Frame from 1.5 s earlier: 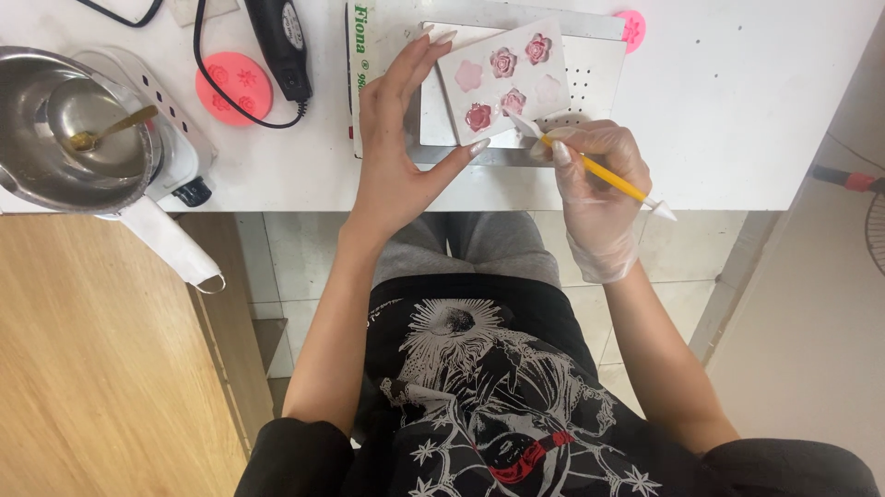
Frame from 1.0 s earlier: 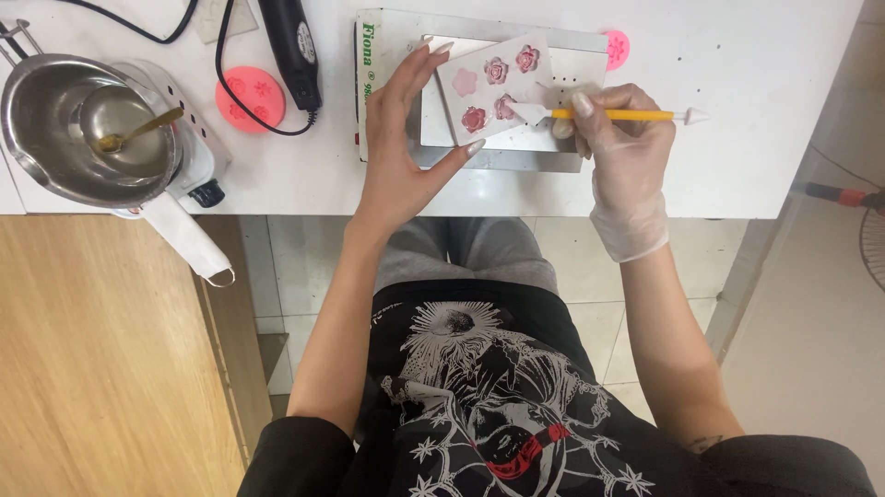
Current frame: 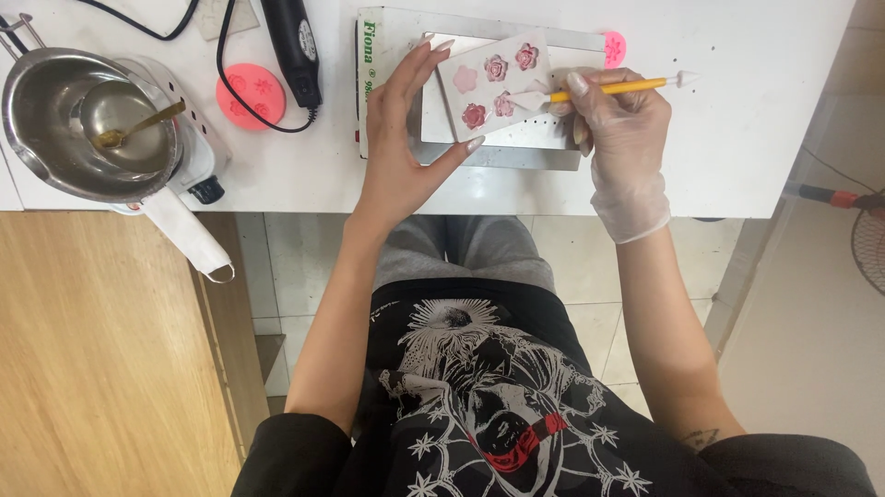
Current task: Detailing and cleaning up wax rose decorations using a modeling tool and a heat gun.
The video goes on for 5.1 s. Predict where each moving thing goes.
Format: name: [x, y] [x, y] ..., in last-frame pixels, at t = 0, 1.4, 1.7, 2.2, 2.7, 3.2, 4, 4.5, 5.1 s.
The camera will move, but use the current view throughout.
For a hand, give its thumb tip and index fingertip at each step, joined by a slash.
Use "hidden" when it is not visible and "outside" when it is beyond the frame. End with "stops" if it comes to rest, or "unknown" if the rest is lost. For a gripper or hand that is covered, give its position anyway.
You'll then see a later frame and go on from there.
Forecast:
yellow modeling tool with white tips: [603, 90] [604, 115] [618, 127] [685, 144] [735, 130] [723, 121] [675, 93] [643, 17] [546, 32]
left hand: [467, 149]/[423, 48] [473, 141]/[440, 46] [472, 129]/[426, 18] [413, 137]/[369, 59] [271, 423]/[132, 342] [251, 188]/[184, 124] [348, 314]/[195, 209] [443, 228]/[325, 121] [491, 189]/[424, 99]
right hand: [574, 79]/[568, 85] [569, 113]/[569, 92] [584, 125]/[582, 106] [666, 128]/[663, 98] [738, 110]/[726, 73] [726, 99]/[710, 61] [670, 65]/[653, 57] [622, 11]/[594, 34] [528, 38]/[524, 87]

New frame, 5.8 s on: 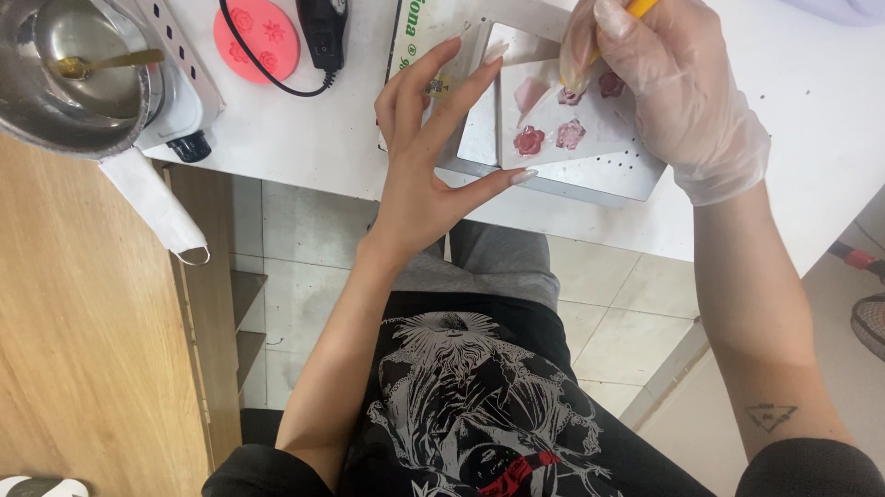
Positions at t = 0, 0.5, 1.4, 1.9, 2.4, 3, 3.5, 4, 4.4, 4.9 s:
yellow modeling tool with white tips: [625, 22] [626, 31] [713, 49] [717, 116] [712, 116] [720, 119] [709, 86] [701, 71] [741, 58] [652, 58]
right hand: [616, 11]/[585, 75] [633, 19]/[597, 76] [710, 49]/[661, 77] [697, 102]/[674, 111] [677, 113]/[655, 121] [698, 113]/[670, 125] [670, 79]/[649, 97] [688, 66]/[668, 79] [741, 66]/[709, 77] [655, 66]/[632, 72]

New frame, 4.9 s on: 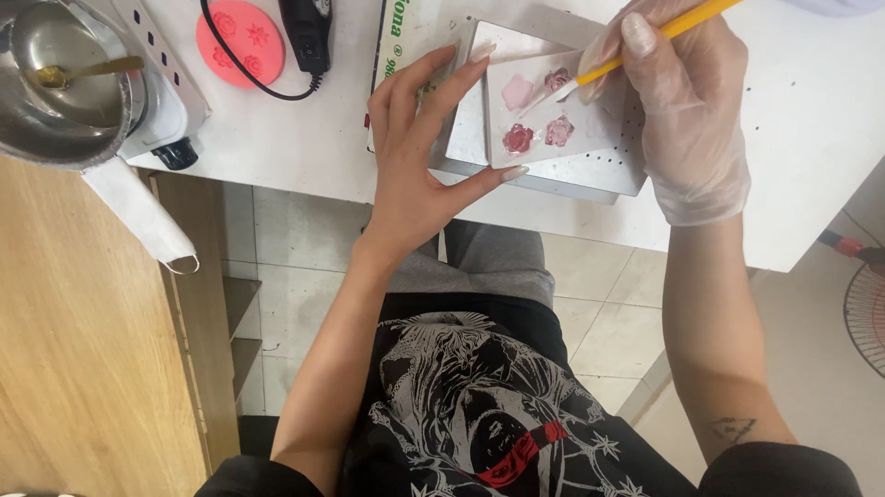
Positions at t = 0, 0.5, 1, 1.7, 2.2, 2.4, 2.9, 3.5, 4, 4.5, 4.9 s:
yellow modeling tool with white tips: [647, 41] [650, 44] [655, 45] [653, 50] [738, 72] [670, 174] [626, 199] [614, 192] [614, 194] [625, 186] [611, 180]
right hand: [651, 49]/[627, 57] [637, 38]/[620, 64] [647, 33]/[628, 63] [654, 42]/[633, 62] [741, 52]/[696, 76] [673, 149]/[648, 149] [617, 174]/[604, 175] [601, 168]/[594, 170] [600, 170]/[594, 172] [623, 163]/[605, 168] [595, 158]/[586, 161]

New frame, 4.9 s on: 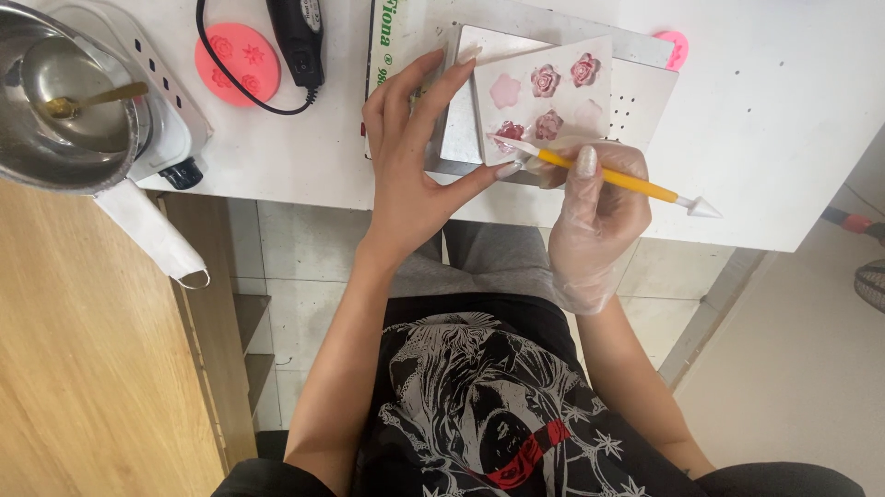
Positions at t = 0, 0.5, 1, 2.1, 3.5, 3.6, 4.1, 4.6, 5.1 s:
yellow modeling tool with white tips: [606, 174] [631, 177] [654, 170] [558, 213] [516, 224] [516, 231] [523, 232] [546, 230] [659, 185]
right hand: [588, 153]/[580, 157] [608, 155]/[594, 160] [647, 146]/[638, 146] [535, 173]/[538, 166] [495, 190]/[487, 183] [486, 194]/[485, 188] [491, 191]/[489, 175] [499, 198]/[503, 196] [672, 170]/[639, 158]

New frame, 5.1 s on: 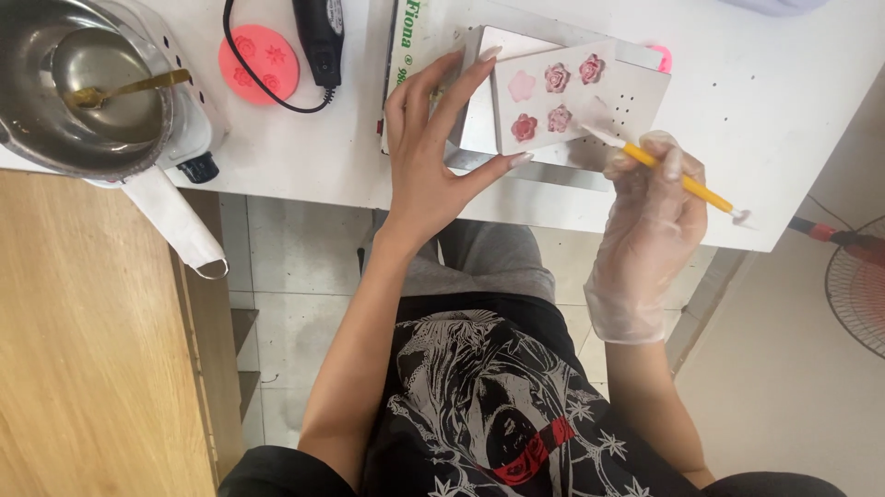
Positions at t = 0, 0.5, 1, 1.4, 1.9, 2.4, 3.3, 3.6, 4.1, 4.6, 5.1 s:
yellow modeling tool with white tips: [666, 171] [637, 167] [642, 173] [649, 179] [617, 201] [601, 205] [595, 198] [595, 197] [611, 194] [647, 179] [641, 181]
left hand: [514, 163]/[489, 69] [520, 158]/[485, 63] [515, 156]/[484, 60] [520, 156]/[482, 57] [509, 156]/[484, 54] [505, 158]/[482, 58] [514, 162]/[480, 58] [512, 159]/[480, 62] [509, 159]/[479, 61] stops
right hand: [679, 156]/[647, 147] [639, 154]/[625, 131] [639, 159]/[631, 139] [652, 167]/[641, 148] [582, 175]/[599, 175] [564, 176]/[583, 180] [558, 173]/[577, 173] [558, 171]/[578, 170] [575, 169]/[591, 167] [625, 146]/[623, 161] [616, 147]/[617, 156]

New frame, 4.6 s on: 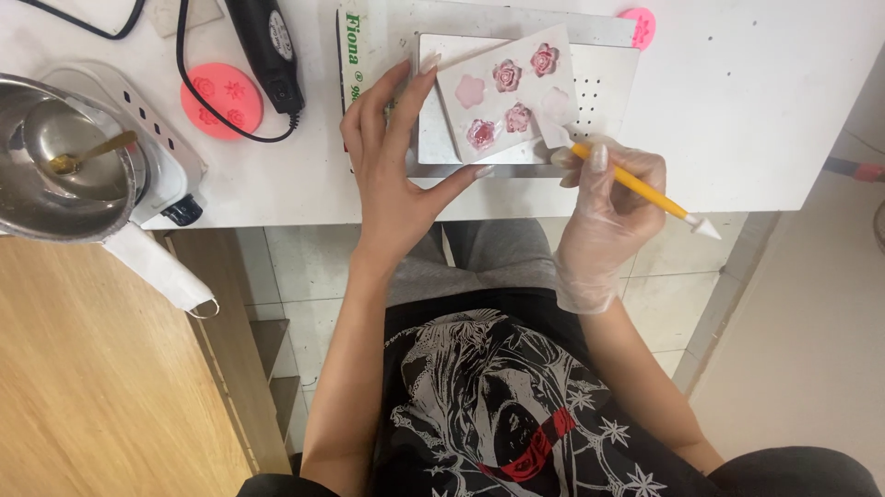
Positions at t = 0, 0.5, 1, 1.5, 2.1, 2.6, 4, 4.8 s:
yellow modeling tool with white tips: [628, 179] [620, 183] [604, 162] [567, 146] stops
left hand: [484, 174]/[433, 80] [481, 174]/[431, 76] [482, 164]/[422, 70] [471, 138]/[408, 40] [467, 124]/[406, 21] [469, 120]/[405, 17] [468, 117]/[401, 15] [469, 125]/[399, 24]
right hand: [599, 148]/[602, 161] [588, 151]/[594, 158] [577, 144]/[577, 138] [531, 135]/[532, 136] [525, 133]/[528, 128] [524, 127]/[529, 124] stops

